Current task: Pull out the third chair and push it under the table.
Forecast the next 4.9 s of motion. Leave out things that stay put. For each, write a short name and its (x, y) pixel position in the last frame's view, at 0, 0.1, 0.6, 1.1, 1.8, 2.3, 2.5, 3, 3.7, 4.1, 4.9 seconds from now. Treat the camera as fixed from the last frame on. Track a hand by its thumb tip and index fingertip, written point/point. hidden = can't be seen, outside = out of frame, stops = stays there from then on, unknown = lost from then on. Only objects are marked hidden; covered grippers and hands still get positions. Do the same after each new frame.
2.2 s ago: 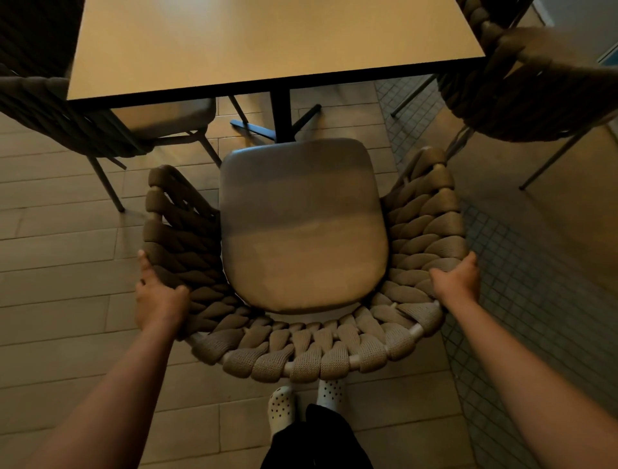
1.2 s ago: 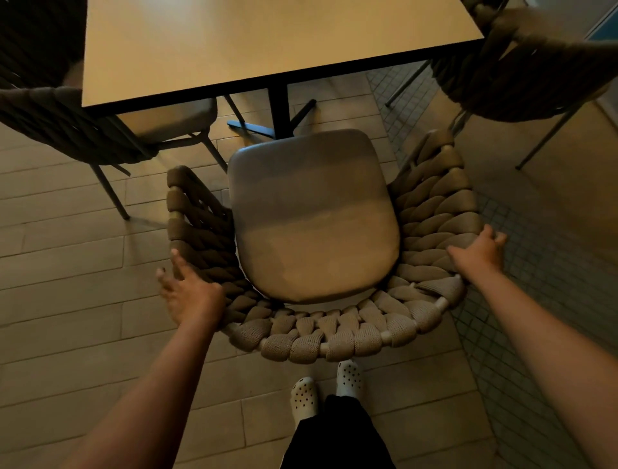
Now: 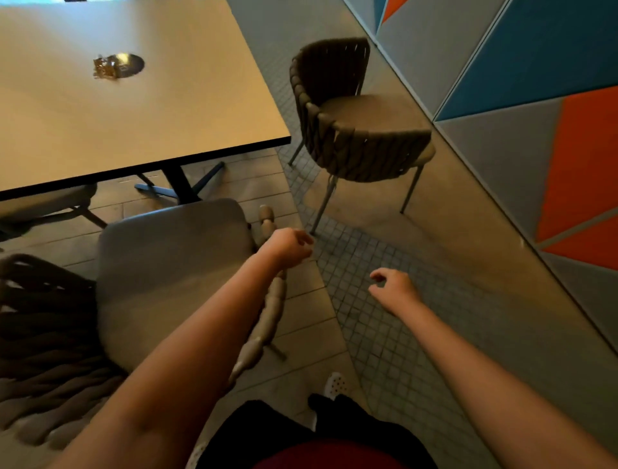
woven-back cushioned chair: (357, 121) (357, 121) (357, 121) (357, 121) (357, 121) (357, 118) (359, 119) (382, 145) (384, 188) (369, 188) (353, 118)
left hand: (314, 247)/(317, 240) (337, 237)/(337, 232) (354, 167)/(353, 166) (364, 124)/(363, 126) (304, 90)/(314, 81) (297, 88)/(305, 87) (299, 94)/(306, 91) (357, 159)/(354, 145) (384, 222)/(372, 214) (385, 226)/(374, 224) (378, 129)/(368, 126)
right hand: (374, 282)/(372, 274) (389, 270)/(387, 262) (402, 193)/(399, 191) (410, 142)/(407, 141) (354, 108)/(357, 115) (310, 120)/(310, 115) (318, 123)/(313, 119) (405, 175)/(390, 170) (445, 220)/(435, 218) (442, 216)/(431, 214) (416, 120)/(411, 122)

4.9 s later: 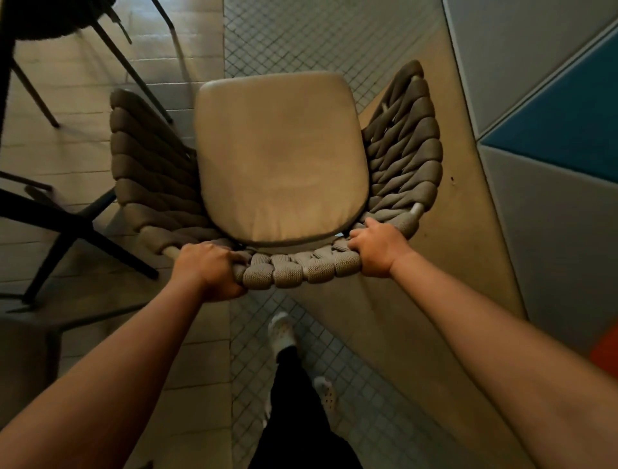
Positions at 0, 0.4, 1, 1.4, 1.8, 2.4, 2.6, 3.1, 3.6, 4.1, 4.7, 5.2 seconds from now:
woven-back cushioned chair: (282, 182) (280, 122) (270, 78) (274, 75) (288, 117) (316, 179) (307, 178) (258, 182) (218, 183) (194, 186) (197, 184) (233, 172)
left hand: (253, 285)/(252, 256) (270, 189)/(262, 174) (288, 128)/(269, 123) (304, 131)/(282, 127) (367, 164)/(337, 166) (445, 208)/(411, 220) (434, 203)/(399, 214) (375, 191)/(343, 201) (327, 195)/(299, 203) (296, 201)/(272, 212) (226, 267)/(184, 320) (267, 254)/(233, 298)
right hand: (352, 260)/(347, 255) (357, 166)/(353, 162) (360, 87)/(355, 89) (368, 84)/(357, 84) (395, 92)/(376, 98) (433, 122)/(416, 133) (423, 117)/(406, 129) (355, 108)/(341, 117) (312, 117)/(295, 129) (288, 121)/(267, 135) (240, 70)/(225, 37) (280, 60)/(266, 36)

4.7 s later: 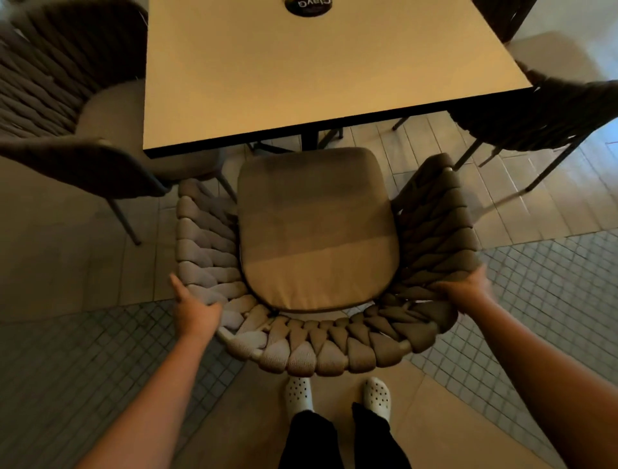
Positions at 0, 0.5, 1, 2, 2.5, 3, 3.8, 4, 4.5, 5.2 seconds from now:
woven-back cushioned chair: (322, 256) (352, 286) (354, 254) (364, 250) (365, 254) (368, 251) (369, 251) (369, 252) (364, 251) (364, 250)
left hand: (223, 302)/(176, 276) (233, 340)/(190, 314) (238, 296)/(198, 272) (252, 300)/(211, 278) (251, 299)/(210, 275) (258, 301)/(217, 276) (256, 298)/(216, 275) (255, 296)/(216, 273) stops
right hand: (435, 286)/(470, 266) (468, 329)/(494, 309) (465, 286)/(492, 269) (475, 279)/(500, 259) (479, 282)/(502, 268) (478, 277)/(504, 261) (477, 276)/(503, 261) (477, 277)/(502, 262) (472, 276)/(498, 262) (473, 276)/(499, 260)

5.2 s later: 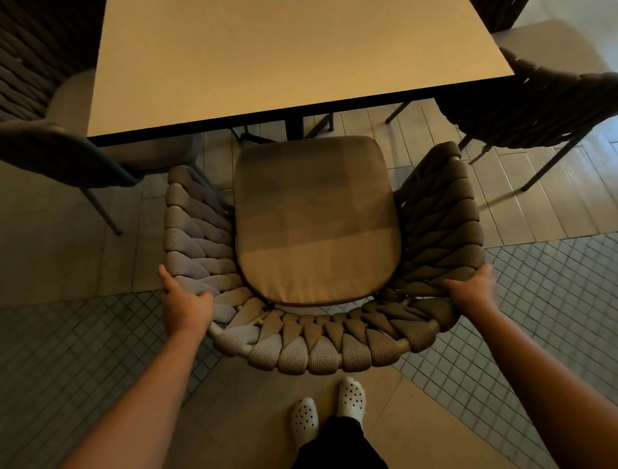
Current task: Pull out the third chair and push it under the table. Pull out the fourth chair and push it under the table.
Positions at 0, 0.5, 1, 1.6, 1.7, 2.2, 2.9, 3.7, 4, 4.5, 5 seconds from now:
woven-back cushioned chair: (536, 79) (536, 79) (536, 79) (536, 79) (536, 79) (536, 79) (536, 79) (528, 45) (527, 51) (555, 67) (606, 124)
left hand: (201, 295)/(160, 266) (200, 299)/(156, 271) (215, 305)/(191, 272) (359, 338)/(361, 314) (388, 334)/(391, 311) (550, 218)/(539, 205) (607, 130)/(594, 115) (455, 29)/(474, 22) (454, 33)/(466, 30) (504, 63)/(509, 58) outside
right hand: (439, 282)/(469, 267) (438, 282)/(471, 263) (444, 288)/(481, 267) (455, 309)/(460, 291) (468, 310)/(469, 295) (581, 238)/(581, 217) outside (512, 54)/(516, 52) (486, 69)/(484, 66) (551, 101)/(539, 99) outside

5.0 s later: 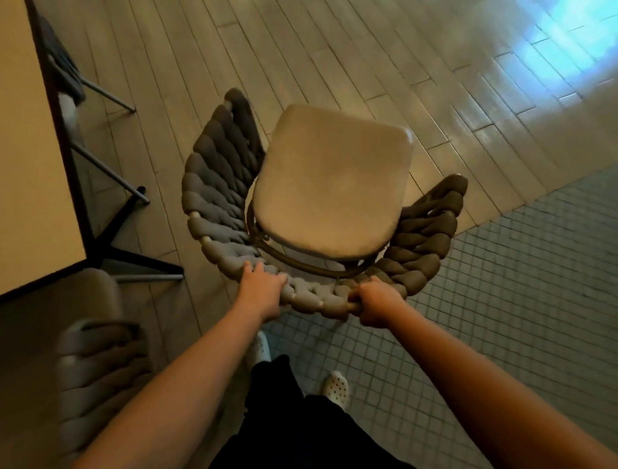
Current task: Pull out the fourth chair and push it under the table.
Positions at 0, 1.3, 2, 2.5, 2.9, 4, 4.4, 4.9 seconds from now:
woven-back cushioned chair: (323, 203) (299, 141) (270, 74) (264, 40) (262, 30) (315, 133) (303, 133) (253, 127)
left hand: (284, 307)/(288, 281) (310, 207)/(297, 199) (287, 108)/(278, 106) (286, 64)/(274, 65) (296, 55)/(281, 61) (416, 112)/(402, 130) (401, 108)/(389, 127) (339, 95)/(331, 113)
right hand: (361, 314)/(354, 306) (356, 201)/(350, 192) (327, 107)/(318, 103) (321, 58)/(313, 57) (325, 43)/(316, 45) (402, 86)/(388, 97) (387, 82)/(373, 94) (325, 69)/(314, 80)

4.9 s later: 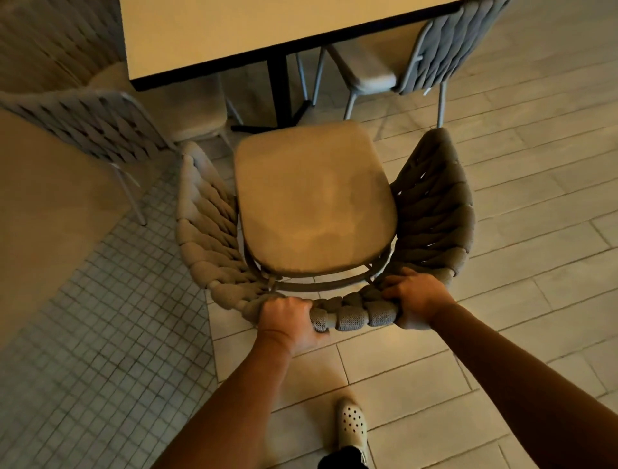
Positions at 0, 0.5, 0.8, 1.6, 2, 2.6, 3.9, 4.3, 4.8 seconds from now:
woven-back cushioned chair: (321, 224) (332, 190) (332, 190) (326, 186) (342, 190) (357, 182) (363, 184) (354, 185) (346, 178)
left hand: (329, 329)/(308, 315) (354, 282)/(332, 270) (361, 279)/(331, 271) (234, 205)/(191, 189) (235, 213)/(193, 197) (245, 207)/(210, 193) (252, 211)/(218, 194) (240, 213)/(206, 197) (233, 205)/(198, 191)
right hand: (389, 317)/(373, 299) (405, 267)/(390, 255) (407, 268)/(391, 255) (444, 190)/(472, 164) (457, 189)/(472, 174) (474, 180)/(487, 163) (479, 180)/(493, 162) (468, 181)/(484, 161) (459, 174)/(475, 156)

